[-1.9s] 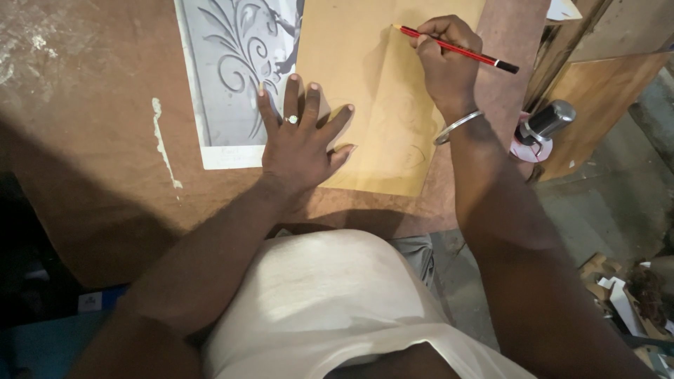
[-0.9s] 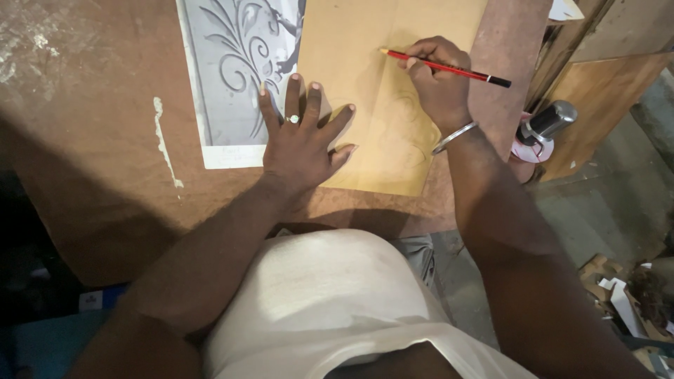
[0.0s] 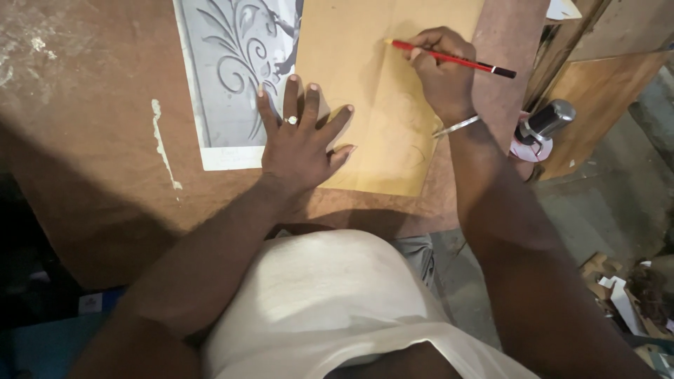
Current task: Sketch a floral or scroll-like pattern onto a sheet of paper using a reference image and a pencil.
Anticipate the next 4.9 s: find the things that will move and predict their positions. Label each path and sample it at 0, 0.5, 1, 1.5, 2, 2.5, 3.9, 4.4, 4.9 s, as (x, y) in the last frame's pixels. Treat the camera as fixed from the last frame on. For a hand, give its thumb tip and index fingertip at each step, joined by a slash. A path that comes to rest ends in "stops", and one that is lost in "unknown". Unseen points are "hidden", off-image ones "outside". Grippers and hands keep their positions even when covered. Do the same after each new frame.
red pencil with black end: (451, 58) (456, 46) (461, 40) (444, 62) (461, 49) (448, 61) (443, 67) (446, 62) (450, 61)
right hand: (417, 49)/(414, 44) (426, 37)/(423, 32) (431, 33)/(428, 26) (416, 51)/(413, 46) (435, 32)/(435, 25) (421, 46)/(420, 40) (415, 56)/(413, 50) (422, 47)/(422, 39) (433, 38)/(435, 35)

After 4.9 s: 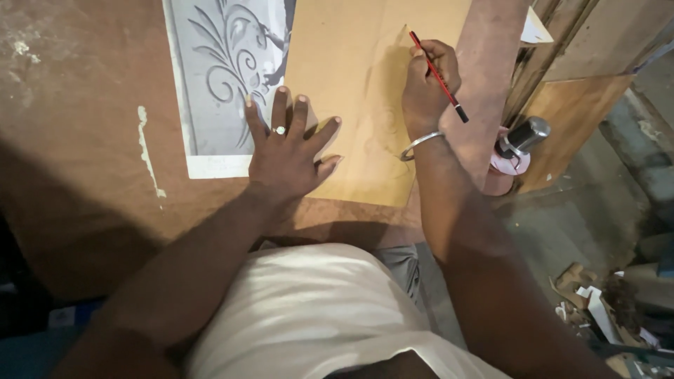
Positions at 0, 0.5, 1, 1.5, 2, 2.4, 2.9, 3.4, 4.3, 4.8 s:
red pencil with black end: (436, 74) (435, 75) (440, 78) (476, 106) (475, 77) (473, 68) (465, 68) (467, 68) (473, 76) (476, 82)
right hand: (420, 52)/(422, 48) (418, 51)/(420, 48) (430, 55)/(432, 50) (462, 84)/(468, 72) (453, 56)/(456, 47) (443, 48)/(443, 42) (435, 47)/(435, 40) (437, 48)/(436, 41) (445, 56)/(442, 51) (447, 63)/(443, 57)

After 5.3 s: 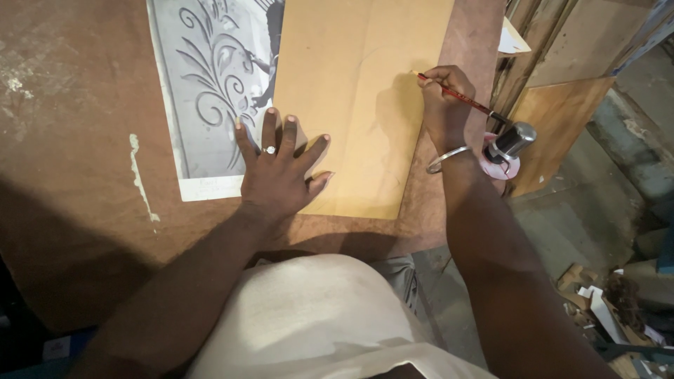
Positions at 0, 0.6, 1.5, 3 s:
red pencil with black end: (460, 97) (460, 105) (430, 331) (403, 316)
right hand: (430, 81)/(428, 77) (428, 90)/(425, 88) (370, 304)/(375, 253) (323, 251)/(312, 247)

